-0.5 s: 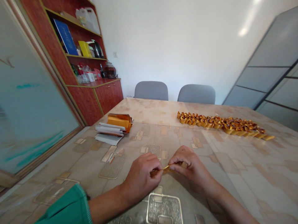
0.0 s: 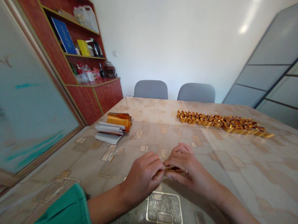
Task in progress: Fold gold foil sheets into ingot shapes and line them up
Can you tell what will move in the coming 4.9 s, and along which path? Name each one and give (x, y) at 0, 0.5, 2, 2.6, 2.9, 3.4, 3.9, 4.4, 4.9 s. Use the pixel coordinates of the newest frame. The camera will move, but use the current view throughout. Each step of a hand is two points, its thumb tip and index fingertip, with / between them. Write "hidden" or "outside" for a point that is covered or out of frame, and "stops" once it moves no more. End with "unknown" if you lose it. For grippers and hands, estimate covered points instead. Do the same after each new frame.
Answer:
gold foil sheet: (169, 169) (168, 170) (170, 169) (169, 164) (169, 168) (163, 163) (163, 164) (161, 155) (162, 156)
left hand: (161, 168)/(161, 177) (163, 167)/(166, 171) (164, 170)/(161, 175) (168, 162)/(164, 167) (170, 165)/(165, 168) (164, 159)/(158, 159) (165, 161)/(159, 163) (166, 163)/(164, 160) (167, 161)/(164, 160)
right hand: (167, 171)/(167, 170) (171, 167)/(174, 171) (179, 155)/(182, 162) (167, 162)/(167, 165) (166, 164)/(165, 163) (170, 170)/(164, 160) (168, 176)/(162, 172) (169, 161)/(172, 168) (165, 164)/(170, 169)

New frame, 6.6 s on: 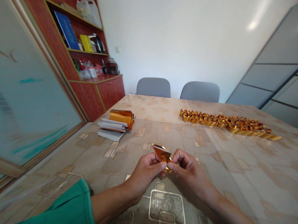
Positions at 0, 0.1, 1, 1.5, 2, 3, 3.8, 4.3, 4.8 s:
gold foil sheet: (164, 156) (164, 155) (163, 154) (163, 155) (166, 157) (174, 167) (174, 165) (168, 163) (166, 158)
left hand: (171, 164)/(167, 165) (169, 161)/(166, 162) (168, 159)/(164, 157) (167, 158)/(162, 160) (172, 165)/(166, 168) (172, 173)/(166, 176) (168, 166)/(167, 167) (167, 158)/(167, 160) (170, 162)/(169, 166)
right hand: (170, 162)/(174, 167) (171, 160)/(172, 165) (167, 165)/(169, 168) (172, 157)/(171, 170) (168, 163)/(169, 168) (171, 160)/(175, 164) (172, 169)/(172, 170) (171, 171)/(164, 170) (168, 164)/(169, 163)

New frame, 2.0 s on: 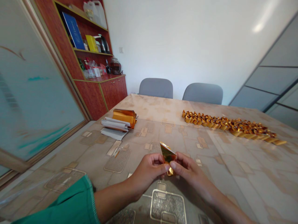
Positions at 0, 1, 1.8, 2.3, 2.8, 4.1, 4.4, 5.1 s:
gold foil sheet: (169, 157) (176, 168) (177, 166) (171, 163) (168, 159) stops
left hand: (174, 165)/(168, 168) (174, 173)/(168, 176) (170, 167)/(169, 167) (170, 158)/(170, 160) (172, 163)/(171, 167) (171, 161)/(171, 163) (174, 165)/(172, 167) (173, 163)/(173, 164)
right hand: (171, 163)/(171, 168) (174, 160)/(177, 165) (174, 169)/(174, 171) (174, 172)/(166, 170) (171, 165)/(171, 163) (173, 160)/(177, 164) unknown

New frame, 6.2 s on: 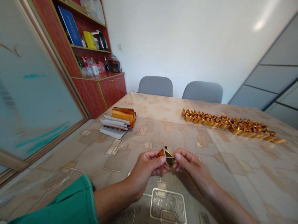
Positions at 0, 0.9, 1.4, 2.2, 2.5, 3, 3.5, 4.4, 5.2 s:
gold foil sheet: (168, 157) (170, 156) (169, 162) (174, 174) (175, 169) (169, 158) (169, 159) (174, 157) (174, 163)
left hand: (169, 158)/(168, 160) (170, 158)/(168, 156) (170, 159)/(165, 163) (176, 167)/(171, 170) (175, 166)/(170, 165) (169, 159)/(163, 157) (169, 159)/(164, 158) (166, 160)/(167, 163) (172, 162)/(166, 163)
right hand: (176, 155)/(175, 164) (170, 165)/(169, 166) (172, 159)/(175, 168) (171, 159)/(174, 167) (174, 155)/(176, 163) (170, 165)/(173, 169) (170, 165)/(171, 169) (174, 159)/(176, 160) (179, 155)/(170, 160)

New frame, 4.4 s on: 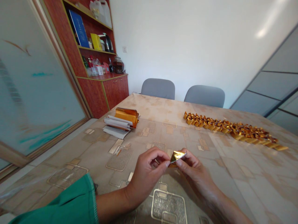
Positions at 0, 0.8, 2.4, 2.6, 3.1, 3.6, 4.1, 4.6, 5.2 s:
gold foil sheet: (176, 159) (177, 165) (178, 176) (176, 174) (173, 170) (170, 169) (169, 170) (170, 168) (176, 160)
left hand: (168, 161)/(169, 164) (174, 164)/(168, 165) (174, 170)/(169, 174) (173, 169)/(169, 170) (173, 169)/(168, 164) (173, 164)/(166, 165) (172, 161)/(166, 166) (173, 166)/(168, 163) (171, 167)/(170, 152)
right hand: (177, 161)/(178, 162) (182, 157)/(173, 162) (180, 166)/(174, 174) (178, 165)/(173, 173) (177, 165)/(178, 176) (176, 164)/(173, 173) (175, 167)/(173, 174) (175, 165)/(171, 168) (181, 166)/(177, 162)

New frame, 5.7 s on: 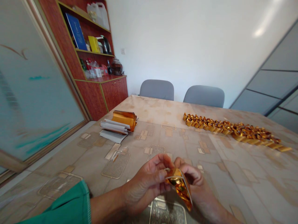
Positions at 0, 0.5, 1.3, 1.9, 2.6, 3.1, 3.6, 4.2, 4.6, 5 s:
gold foil sheet: (180, 185) (180, 184) (171, 177) (173, 178) (166, 183) (166, 181) (171, 166) (172, 162) (171, 163) (198, 142)
left hand: (169, 177)/(169, 164) (173, 185)/(170, 167) (167, 167)/(170, 158) (170, 172)/(170, 162) (172, 176)/(168, 171) (171, 171)/(168, 172) (166, 165)/(165, 159) (168, 164)/(164, 157) (168, 163)/(164, 158) (164, 163)/(162, 156)
right hand: (172, 187)/(178, 183) (170, 192)/(179, 187) (178, 182)/(171, 178) (178, 174)/(180, 184) (173, 177)/(172, 184) (172, 176)/(171, 184) (180, 165)/(174, 163) (172, 168)/(171, 169) (171, 170)/(171, 172) (200, 146)/(199, 145)

